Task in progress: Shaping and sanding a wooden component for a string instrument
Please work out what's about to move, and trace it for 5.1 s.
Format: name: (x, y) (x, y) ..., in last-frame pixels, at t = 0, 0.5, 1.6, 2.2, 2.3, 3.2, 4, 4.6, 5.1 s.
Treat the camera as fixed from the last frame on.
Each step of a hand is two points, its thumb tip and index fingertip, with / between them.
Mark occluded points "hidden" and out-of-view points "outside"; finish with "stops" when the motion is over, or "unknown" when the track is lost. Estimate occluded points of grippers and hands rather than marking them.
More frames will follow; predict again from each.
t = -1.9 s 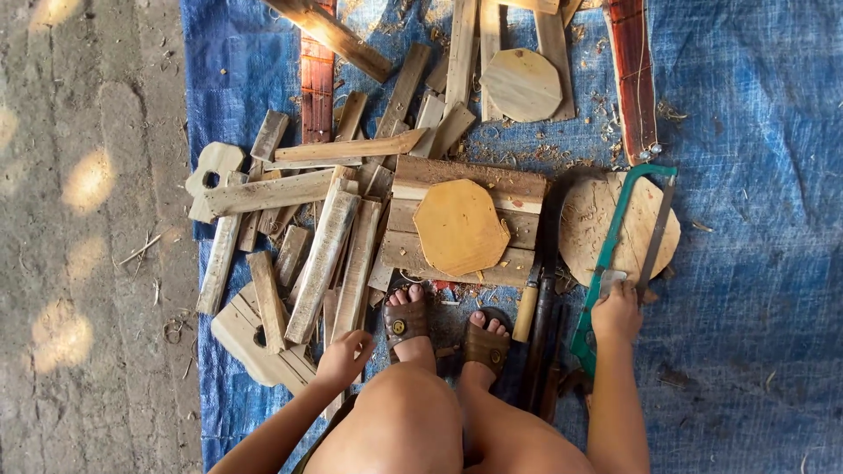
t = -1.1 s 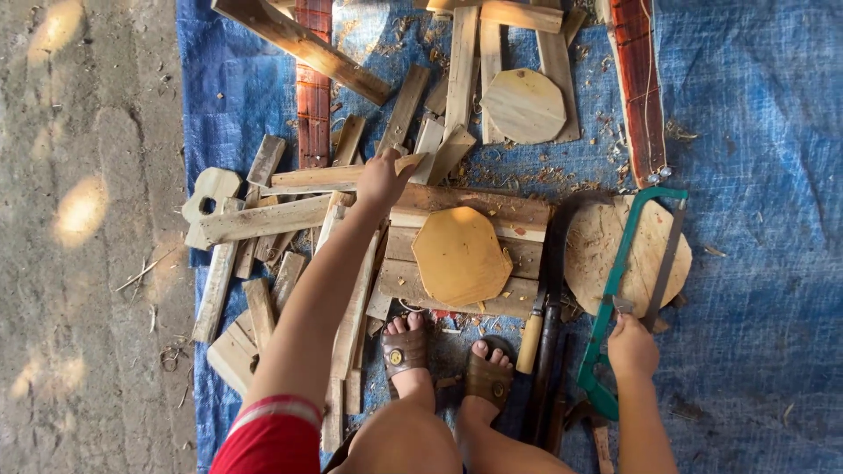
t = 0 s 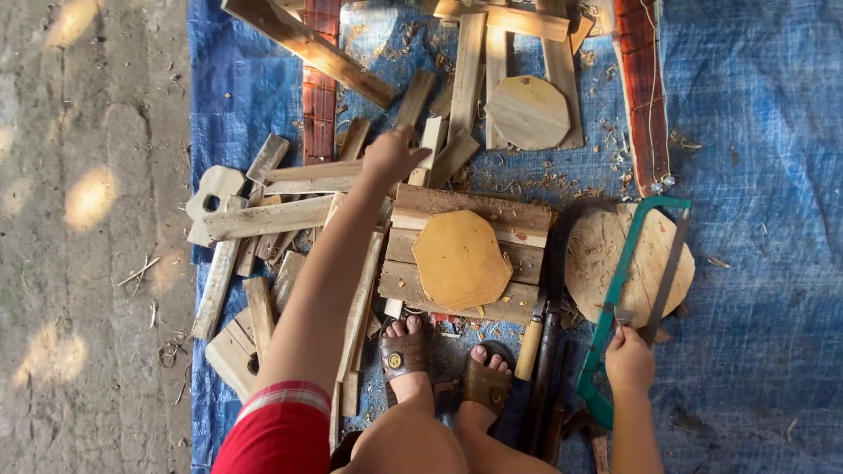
long flat wooden slat: (427, 155) (423, 136) (433, 144) (380, 145) (369, 113) (436, 278) (421, 334) (420, 341) (426, 350)
small grey sandpaper piece: (622, 316) (627, 316) (628, 317) (625, 317) (623, 324) (608, 327) (460, 270) (475, 265) (451, 293)
left hand: (429, 153)/(414, 147) (444, 168)/(425, 163) (446, 170)/(434, 165) (377, 93)/(365, 71) (360, 65)/(365, 70) (428, 306)/(443, 279) (394, 375)/(399, 383) (387, 404)/(384, 406) (400, 424)/(384, 423)
right hand: (619, 329)/(615, 336) (621, 329)/(624, 331) (620, 329)/(622, 333) (618, 330)/(621, 334) (619, 334)/(616, 340) (601, 342)/(604, 333) (471, 297)/(461, 286) (487, 284)/(483, 281) (466, 320)/(453, 297)

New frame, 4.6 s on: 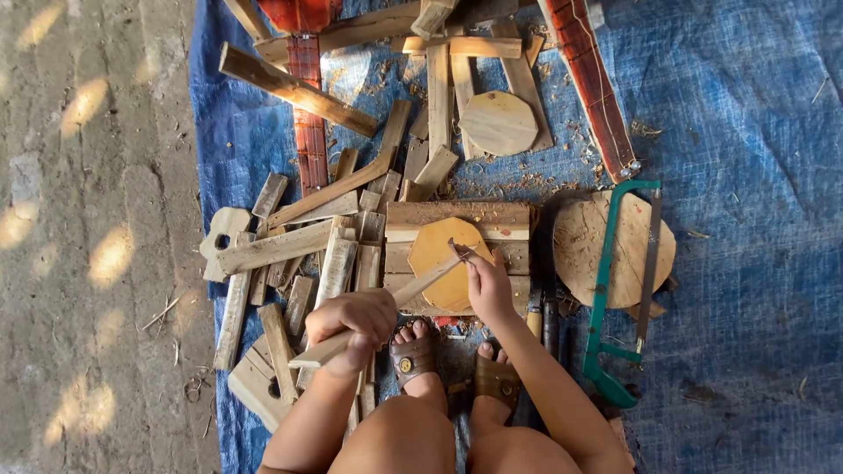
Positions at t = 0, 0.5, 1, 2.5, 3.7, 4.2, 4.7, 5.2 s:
long flat wooden slat: (402, 296) (408, 302) (412, 310) (423, 324) (428, 332) (430, 325) (388, 311) (394, 318)
small grey sandpaper piece: (457, 249) (435, 271) (448, 286) (475, 295) (493, 288) (500, 280) (510, 269) (432, 271)
left hand: (373, 335)/(375, 347) (387, 353)/(375, 358) (392, 371)/(376, 368) (417, 385)/(415, 386) (417, 398)/(417, 386) (415, 349)/(413, 356) (301, 384)/(346, 356) (331, 410)/(368, 379)
right hand: (470, 264)/(466, 263) (451, 293)/(437, 274) (465, 304)/(456, 313) (488, 318)/(479, 299) (501, 299)/(495, 287) (506, 296)/(504, 285) (515, 287)/(516, 277) (435, 298)/(428, 285)

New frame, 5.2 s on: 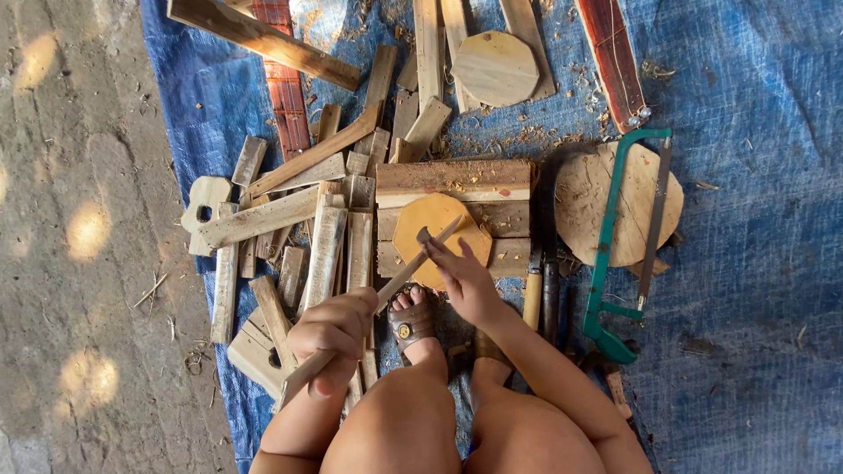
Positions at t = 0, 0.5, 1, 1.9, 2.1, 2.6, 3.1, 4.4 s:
long flat wooden slat: (385, 295) (385, 286) (385, 288) (381, 285) (378, 284) (369, 284) (372, 287) (384, 288)
small grey sandpaper piece: (425, 237) (525, 217) (502, 222) stops
dark curved hooked knife: (548, 248) (548, 248) (553, 249) (525, 280) (475, 300) (392, 270) (401, 261) (449, 244)
left hand: (320, 400)/(360, 360) (308, 341)/(348, 339) (313, 331)/(346, 335) (317, 329)/(350, 331) (317, 317)/(345, 320) (311, 316)/(339, 323) (320, 323)/(345, 329) (333, 337)/(358, 341)
right hand: (430, 266)/(422, 252) (523, 231)/(525, 215) (549, 267)/(560, 267) (547, 280)/(529, 285) (493, 296)/(486, 310) (473, 315)/(471, 322) (481, 309)/(475, 324) (497, 288)/(498, 313)

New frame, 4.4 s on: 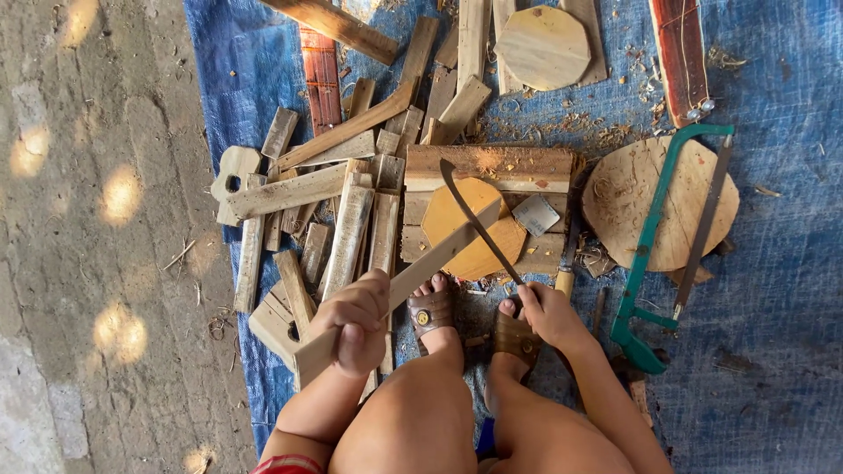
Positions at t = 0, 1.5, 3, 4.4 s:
long flat wooden slat: (411, 279) (418, 278) (408, 280) (382, 285)
dark curved hooked knife: (490, 242) (475, 255) (463, 266) (493, 249)
left hand: (354, 327)/(379, 332) (372, 348)/(384, 343) (344, 319)/(369, 325) (230, 375)/(287, 348)
right hand: (524, 285)/(523, 311) (503, 301)/(509, 327) (499, 303)/(502, 319) (523, 300)/(523, 314)

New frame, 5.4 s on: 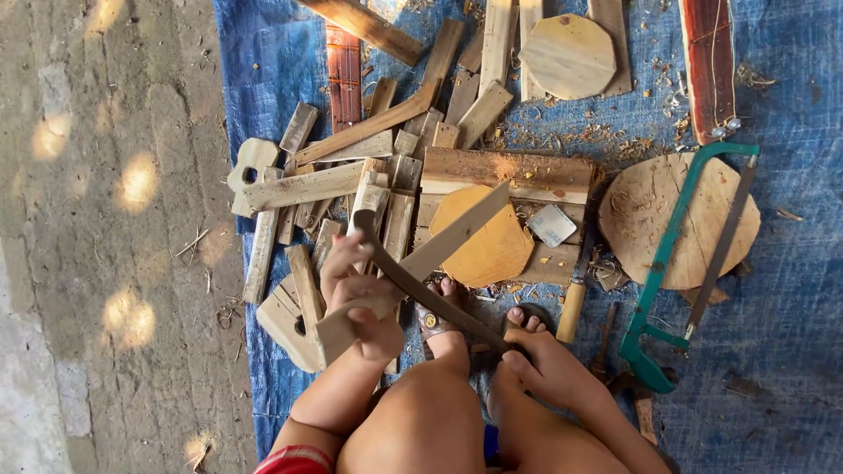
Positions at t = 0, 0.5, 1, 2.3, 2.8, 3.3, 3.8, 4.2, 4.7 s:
long flat wooden slat: (419, 265) (418, 263) (419, 263) (435, 268) (438, 263) (434, 267) (424, 254) (427, 253) (438, 251)
dark curved hooked knife: (435, 303) (452, 272) (478, 255) (498, 248) (511, 244) (466, 278) (452, 286) (454, 283) (452, 293)
left hand: (349, 317)/(389, 291) (367, 301)/(357, 244) (370, 307)/(375, 246) (387, 320)/(423, 270) (388, 346)/(402, 313) (394, 317)/(374, 310) (373, 273)/(357, 286) (377, 267)/(356, 281) (390, 277)/(371, 281)
right hand: (504, 351)/(508, 363) (509, 329)/(502, 321) (521, 305)/(520, 331) (526, 292)/(522, 319) (536, 290)/(538, 315) (516, 325)/(511, 338) (503, 338)/(504, 347) (510, 332)/(506, 329) (515, 336)/(514, 339)

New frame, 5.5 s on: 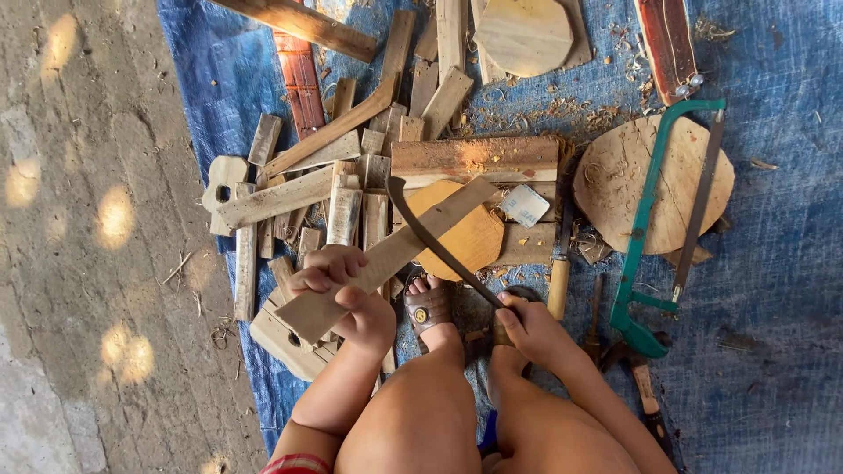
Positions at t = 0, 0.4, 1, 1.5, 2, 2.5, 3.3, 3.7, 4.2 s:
long flat wooden slat: (395, 252) (393, 247) (369, 238) (359, 233) (330, 256) (325, 271) (352, 282) stops
dark curved hooked knife: (452, 262) (467, 246) (491, 230) (495, 229) (490, 233) (489, 234) (466, 242) (449, 250) (461, 242)
left hand: (348, 300)/(328, 291) (349, 312)/(324, 286) (297, 275)/(289, 264) (280, 264)/(282, 253) (174, 296)/(207, 267) (192, 307)/(231, 279) (280, 343)/(296, 300) (275, 340)/(292, 305) (275, 353)/(298, 313)
right hand: (500, 304)/(498, 309) (503, 293)/(506, 322) (518, 276)/(516, 297) (520, 272)/(521, 286) (511, 276)/(521, 286) (507, 276)/(516, 282) (500, 290)/(497, 296) (488, 292)/(486, 305) (493, 288)/(497, 314)

